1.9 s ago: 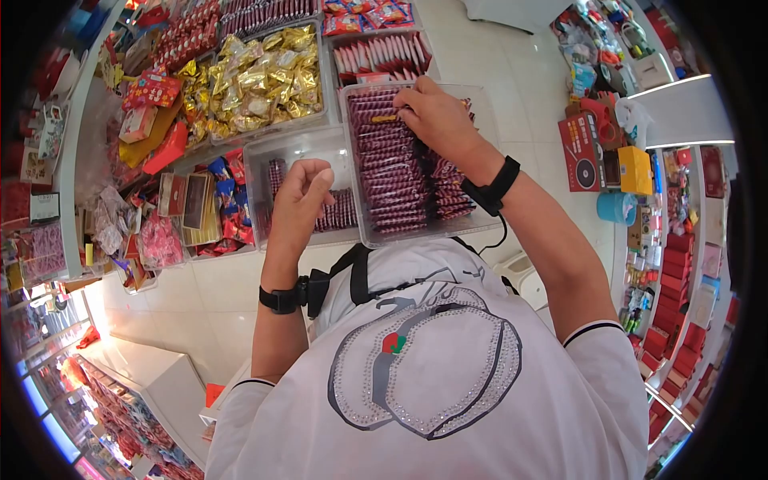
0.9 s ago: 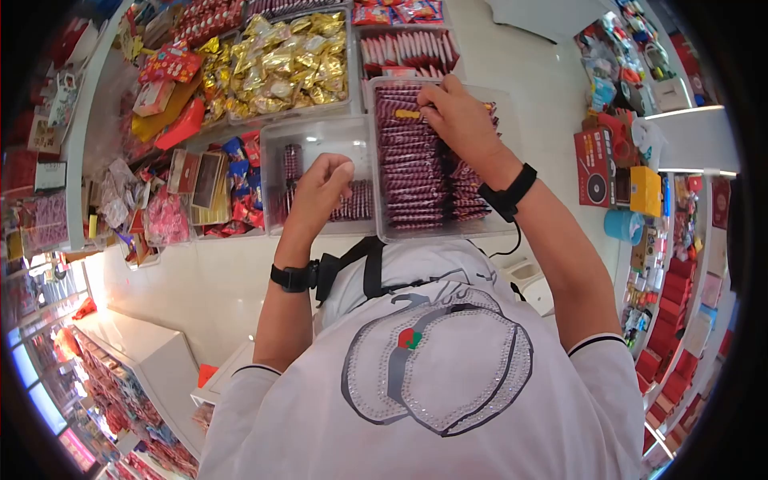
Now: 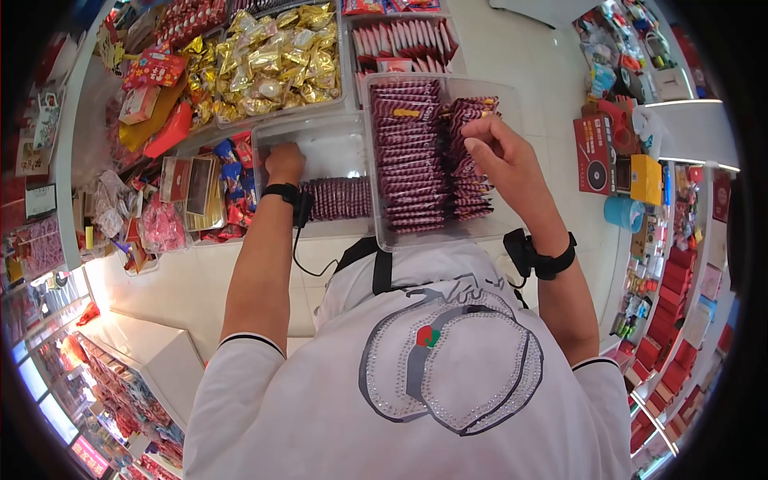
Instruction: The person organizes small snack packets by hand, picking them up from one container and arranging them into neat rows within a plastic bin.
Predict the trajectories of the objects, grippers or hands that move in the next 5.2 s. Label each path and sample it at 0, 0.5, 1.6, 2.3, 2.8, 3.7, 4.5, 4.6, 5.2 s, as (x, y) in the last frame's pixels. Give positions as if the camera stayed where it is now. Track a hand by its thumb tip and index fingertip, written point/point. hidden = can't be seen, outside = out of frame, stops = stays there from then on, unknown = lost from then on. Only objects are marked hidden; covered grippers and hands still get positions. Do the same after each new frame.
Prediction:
small stack of purple Costa packets: (301, 154) (306, 149) (278, 160) (352, 162) (301, 171) (303, 175) (309, 174) (309, 175) (316, 174)
purple striped Costa packet: hidden hidden hidden (418, 167) (408, 118) (409, 108) (425, 152) (426, 152) (405, 139)
left hand: (300, 156)/(289, 153) (313, 158)/(297, 152) (273, 159)/(279, 145) (371, 164)/(369, 145) (315, 166)/(313, 156) (316, 170)/(314, 160) (321, 167)/(320, 162) (320, 169)/(320, 163) (324, 167)/(327, 159)
right hand: (470, 145)/(467, 137) (461, 158)/(459, 151) (431, 148)/(427, 136) (445, 141)/(440, 127) (441, 118)/(440, 106) (436, 121)/(440, 113) (444, 147)/(438, 125) (446, 149)/(438, 127) (414, 141)/(407, 125)

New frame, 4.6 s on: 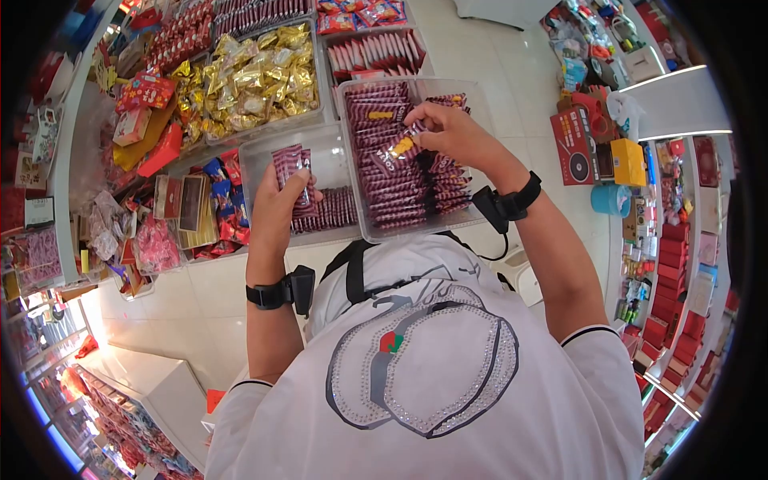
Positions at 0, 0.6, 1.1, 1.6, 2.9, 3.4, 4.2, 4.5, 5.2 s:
small stack of purple Costa packets: (293, 174) (299, 172) (301, 175) (298, 176) (304, 175) (324, 156) (344, 148) (335, 149) (322, 152)
purple striped Costa packet: (400, 146) (377, 134) (382, 137) (384, 123) (380, 122) stops
left hand: (303, 170)/(303, 166) (307, 167)/(309, 161) (300, 167)/(308, 161) (298, 169)/(304, 164) (302, 167)/(309, 163) (319, 146)/(325, 142) (331, 133)/(349, 125) (328, 138)/(341, 128) (333, 146)/(336, 137)
right hand: (419, 143)/(409, 124) (387, 136)/(380, 122) (410, 139)/(404, 127) (411, 114)/(411, 106) (403, 116)/(410, 95) (387, 116)/(384, 106) (414, 104)/(395, 107) (406, 124)/(398, 123) (410, 147)/(405, 138)

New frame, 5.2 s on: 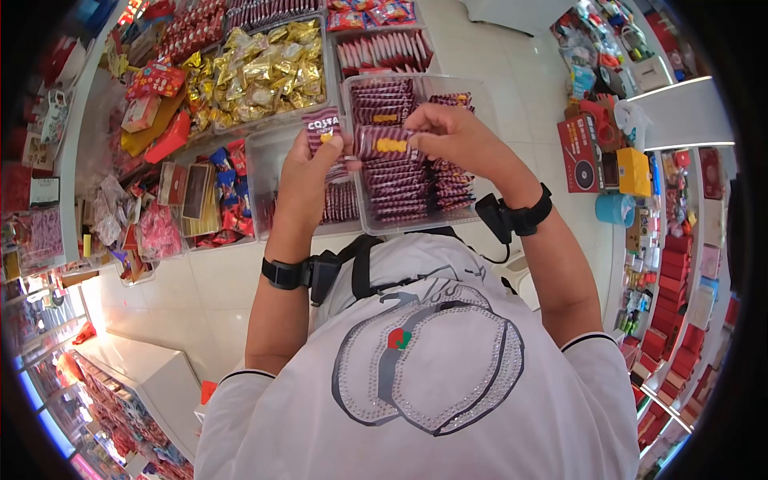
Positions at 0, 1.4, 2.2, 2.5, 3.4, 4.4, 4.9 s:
small stack of purple Costa packets: (325, 142) (310, 158) (318, 154) (348, 137) (386, 124) (409, 151) (401, 129)
purple striped Costa packet: (388, 144) (383, 120) (382, 120) (382, 120) (382, 120) (382, 120) hidden
left hand: (337, 136)/(340, 128) (311, 145)/(319, 142) (308, 140)/(314, 132) (332, 132)/(333, 125) (345, 140)/(354, 136) (395, 162)/(391, 150) (333, 125)/(326, 111)
right hand: (413, 141)/(408, 132) (402, 114)/(401, 104) (411, 108)/(413, 101) (391, 136)/(385, 138) (415, 128)/(413, 130) (427, 136)/(423, 125) (422, 122)/(420, 114)

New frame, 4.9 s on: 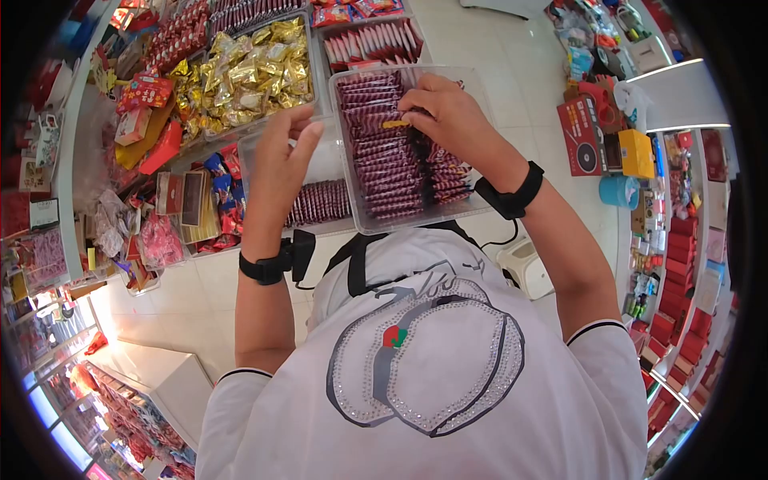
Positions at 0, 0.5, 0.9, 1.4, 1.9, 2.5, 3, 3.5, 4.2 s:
small stack of purple Costa packets: (391, 124) (375, 123) stops
left hand: (318, 126)/(311, 112) (299, 154)/(292, 144) (301, 159)/(296, 148) (290, 159)/(285, 152) (308, 166)/(299, 162) (286, 196)/(284, 192) (290, 203)/(288, 195) (288, 203)/(284, 196) (290, 195)/(289, 194)
right hand: (411, 116)/(408, 107) (393, 114)/(388, 111) (390, 115)/(389, 106) (388, 119)/(399, 110) (420, 118)/(430, 127) (426, 135)/(436, 141) (422, 133)/(431, 139) (416, 134)/(426, 141) (401, 141)/(412, 147)

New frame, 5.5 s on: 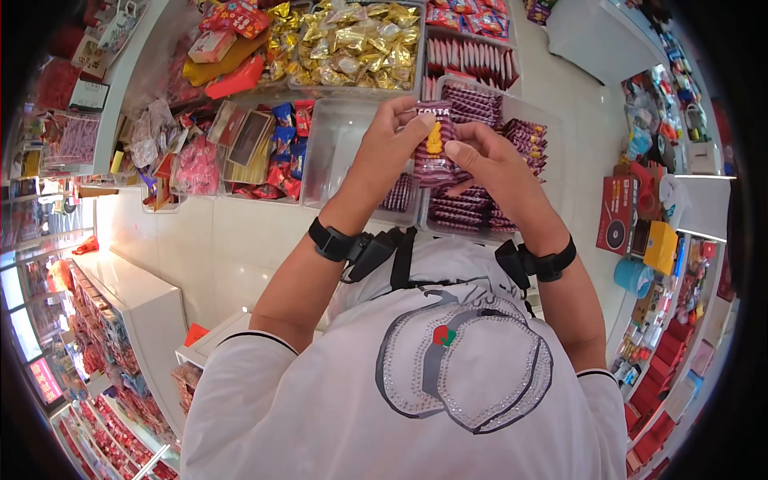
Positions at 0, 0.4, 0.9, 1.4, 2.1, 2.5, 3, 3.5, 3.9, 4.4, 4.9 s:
thick stack of purple Costa packets: (433, 149) (434, 148) (422, 148) (418, 140) (419, 130) (407, 129) (408, 131) (417, 137) (398, 127) (380, 135) (376, 137)
purple striped Costa packet: hidden hidden (449, 151) (458, 142) (468, 155) (460, 141) (462, 141) (460, 157) (497, 139) (475, 146) (474, 140)
left hand: (420, 113)/(420, 104) (445, 129)/(445, 127) (440, 135)/(444, 124) (435, 129)/(436, 118) (441, 142)/(435, 116) (429, 131)/(422, 108) (427, 129)/(421, 108) (439, 136)/(433, 109) (419, 114)/(415, 99) (397, 122)/(394, 108) (394, 123)/(391, 110)
right hand: (450, 142)/(443, 138) (455, 148)/(452, 141) (464, 155)/(457, 133) (467, 142)/(464, 127) (478, 149)/(467, 131) (486, 141)/(471, 135) (493, 149)/(473, 136) (468, 167)/(463, 158) (507, 141)/(508, 127) (488, 153)/(493, 141) (494, 148)/(495, 138)

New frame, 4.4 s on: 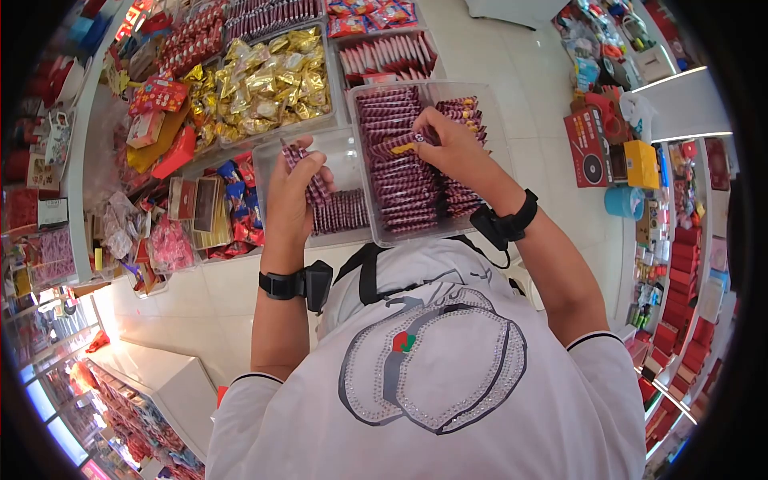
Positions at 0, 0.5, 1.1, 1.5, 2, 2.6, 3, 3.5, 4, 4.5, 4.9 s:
thick stack of purple Costa packets: (306, 172) (303, 175) (303, 177) (306, 178) (311, 178) (312, 179) (315, 178) (319, 177) (324, 184) stops
left hand: (315, 154)/(312, 140) (313, 157)/(310, 142) (314, 160)/(312, 146) (319, 159)/(314, 145) (323, 160)/(318, 145) (324, 162)/(319, 149) (329, 161)/(323, 146) (332, 160)/(326, 146) (336, 168)/(332, 153) stops
right hand: (417, 148)/(418, 135) (421, 141)/(419, 132) (418, 138)/(418, 135) (416, 135)/(411, 129) (419, 141)/(412, 127) (419, 145)/(413, 134) (415, 141)/(410, 130) (419, 146)/(418, 133) (416, 150)/(407, 146) (408, 163)/(396, 156) (409, 169)/(401, 165)

